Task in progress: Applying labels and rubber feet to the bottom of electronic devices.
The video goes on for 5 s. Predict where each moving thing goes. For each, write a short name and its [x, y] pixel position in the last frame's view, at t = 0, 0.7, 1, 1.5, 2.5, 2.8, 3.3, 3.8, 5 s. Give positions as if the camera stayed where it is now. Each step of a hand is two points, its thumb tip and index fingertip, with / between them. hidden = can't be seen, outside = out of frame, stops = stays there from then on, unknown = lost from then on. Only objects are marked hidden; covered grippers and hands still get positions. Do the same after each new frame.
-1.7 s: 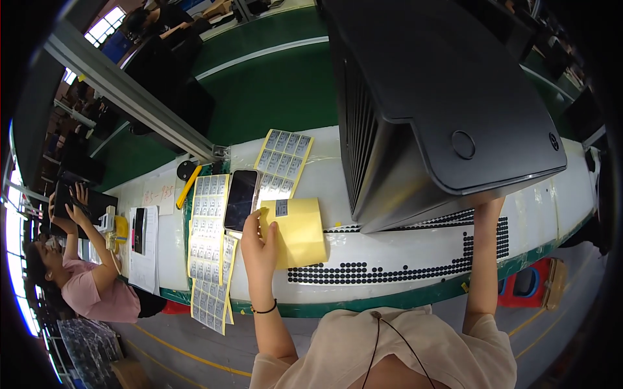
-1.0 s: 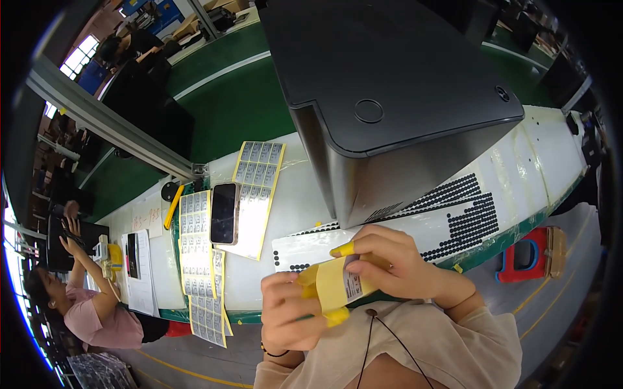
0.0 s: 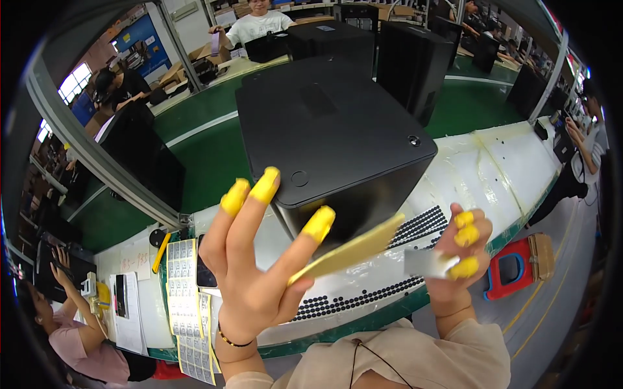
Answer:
black dehumidifier: [331, 146] [332, 168] [336, 225] [336, 239] [324, 174] [314, 161] [326, 172] stops
yellow-backed label sheet: [350, 251] [403, 275] [437, 334] [440, 343] [422, 273] [255, 279] [275, 278] stops
silver product label: [428, 264] [361, 119] [378, 203] [372, 221] [297, 113] [282, 83] [275, 72] stops
left hand: [311, 268]/[314, 231] [350, 282]/[365, 259] [338, 349]/[352, 329] [340, 348]/[343, 328] [264, 318]/[228, 255] [190, 255]/[206, 248] [298, 300]/[300, 290] [322, 302]/[326, 294] [253, 199]/[207, 158]
right hand: [432, 269]/[444, 272] [364, 84]/[333, 13] [376, 167]/[345, 61] [381, 186]/[363, 100] [290, 92]/[288, 62] [301, 42]/[291, 36] [381, 261]/[381, 258] [371, 297]/[372, 294] [344, 303]/[345, 297]

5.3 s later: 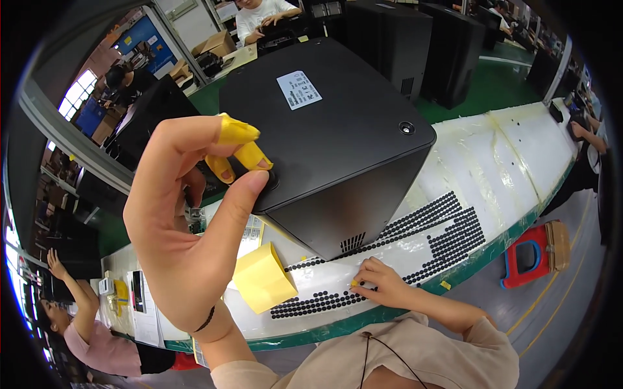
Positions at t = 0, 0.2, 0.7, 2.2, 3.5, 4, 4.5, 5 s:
round black rubber foot: hidden hidden hidden hidden [329, 32] [320, 43] [322, 44] hidden
round black rubber foot: hidden hidden hidden hidden hidden hidden [226, 192] [225, 76]
left hand: [249, 179]/[224, 134] [254, 182]/[237, 147] [277, 219]/[262, 208] [271, 227]/[267, 212] [226, 227]/[165, 233] [232, 218]/[146, 220] [223, 197]/[150, 189] [221, 82]/[173, 54]
right hand: [354, 291]/[356, 285] [355, 291]/[356, 285] [430, 209]/[445, 198] [414, 148]/[417, 117] [335, 35]/[333, 25] [322, 43]/[321, 37] [328, 37]/[321, 45] [324, 38]/[306, 31]

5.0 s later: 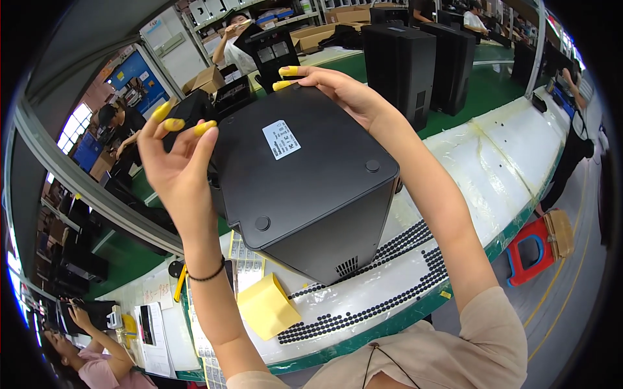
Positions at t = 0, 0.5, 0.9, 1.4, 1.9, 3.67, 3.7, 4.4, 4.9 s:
black dehumidifier: [307, 180] [307, 180] [307, 180] [306, 179] [285, 128] [350, 103] [350, 101] [325, 103] [329, 101]
silver product label: [281, 139] [281, 139] [281, 139] [278, 141] [270, 112] [345, 90] [344, 87] [329, 62] [317, 44]
round black rubber foot: [262, 223] [262, 223] [262, 223] [256, 228] [270, 192] hidden hidden hidden hidden
round black rubber foot: hidden hidden hidden [296, 87] [282, 49] hidden hidden hidden hidden
round black rubber foot: [216, 126] [230, 116] [232, 117] [230, 120] [219, 88] hidden hidden hidden hidden
left hand: [213, 132]/[168, 107] [227, 114]/[201, 89] [218, 133]/[203, 90] [368, 265]/[386, 246] [348, 186]/[358, 167] [334, 134]/[283, 106] [331, 139]/[280, 110] [299, 186]/[271, 161] [214, 127]/[199, 129]
right hand: [302, 80]/[285, 73] [298, 80]/[287, 71] [297, 78]/[288, 70] [384, 134]/[345, 107] [347, 141]/[337, 106] [299, 52]/[299, 49] [293, 52]/[295, 46] [291, 56]/[292, 40] [321, 101]/[315, 94]

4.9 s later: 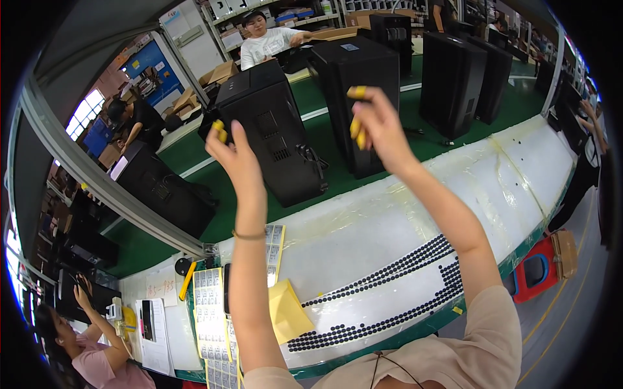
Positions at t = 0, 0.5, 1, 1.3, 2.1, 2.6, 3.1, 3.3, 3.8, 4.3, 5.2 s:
black dehumidifier: [271, 131] [278, 130] [304, 194] [332, 225] [375, 192] [393, 200] [375, 230] stops
yellow-backed label sheet: [287, 311] [287, 311] [287, 311] [287, 311] [287, 311] [287, 311] [278, 311] [268, 317] [287, 357] [297, 367] [345, 356]
silver product label: hidden hidden hidden hidden hidden hidden hidden hidden [322, 330] [331, 353] [369, 343]
left hand: [238, 123]/[220, 123] [240, 102]/[218, 102] [232, 195]/[260, 176] [286, 227]/[274, 200] [390, 286]/[315, 244] [318, 324]/[286, 289] [267, 315]/[244, 303] [265, 331]/[230, 315] outside outside/[291, 366] [358, 357]/[360, 339]
right hand: [355, 106]/[347, 98] [340, 146]/[321, 171] [344, 183]/[325, 205] [361, 185]/[346, 203] [403, 187]/[401, 189] [431, 195]/[432, 193] [496, 242]/[487, 232] [400, 348]/[390, 335] [340, 345]/[318, 335] [342, 357]/[335, 348] [363, 349]/[366, 337]

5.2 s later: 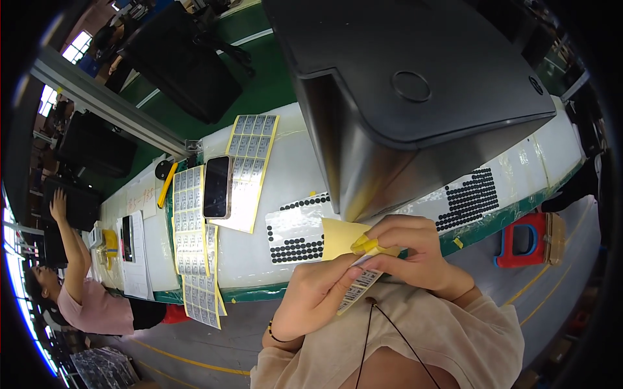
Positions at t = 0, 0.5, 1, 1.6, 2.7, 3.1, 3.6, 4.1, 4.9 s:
black dehumidifier: [399, 92] [399, 92] [399, 92] [399, 92] [380, 90] [398, 152] [393, 186] [384, 185] [385, 180]
yellow-backed label sheet: [352, 261] [381, 252] [371, 251] [372, 246] [474, 242] [477, 332] [451, 365] [438, 361] [441, 360]
silver product label: [371, 256] [390, 253] [386, 249] [374, 239] [363, 23] [377, 101] [399, 163] [401, 171] [392, 159]
left hand: [356, 273]/[359, 250] [356, 267]/[355, 252] [343, 263]/[346, 254] [358, 253]/[360, 249] [382, 233]/[395, 232] [392, 331]/[377, 322] [265, 340]/[266, 362] [272, 331]/[263, 356] [342, 346]/[317, 322]
right hand: [364, 263]/[368, 246] [396, 241]/[399, 228] [387, 239]/[387, 232] [395, 236]/[391, 228] unknown

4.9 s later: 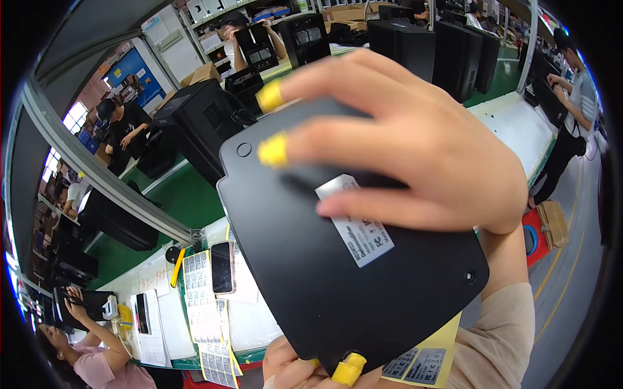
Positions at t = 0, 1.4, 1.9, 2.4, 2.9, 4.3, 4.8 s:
black dehumidifier: [350, 238] [332, 207] stops
yellow-backed label sheet: [421, 360] hidden hidden [294, 290] stops
silver product label: [354, 221] [269, 117] stops
round black rubber foot: hidden hidden hidden [419, 146] [411, 169] [412, 180] [416, 177]
round black rubber foot: hidden hidden hidden hidden hidden [451, 190] [448, 153]
left hand: [330, 361]/[307, 344] [270, 292]/[264, 281] [323, 302]/[326, 293] [301, 292]/[301, 285] [269, 280]/[257, 274] [271, 251]/[271, 228] [299, 269]/[277, 261]
right hand: [331, 196]/[291, 141] [425, 236]/[425, 231] [421, 228]/[422, 223] [424, 158]/[432, 137] [410, 169]/[424, 149] [427, 187]/[441, 184] [432, 149]/[441, 132]

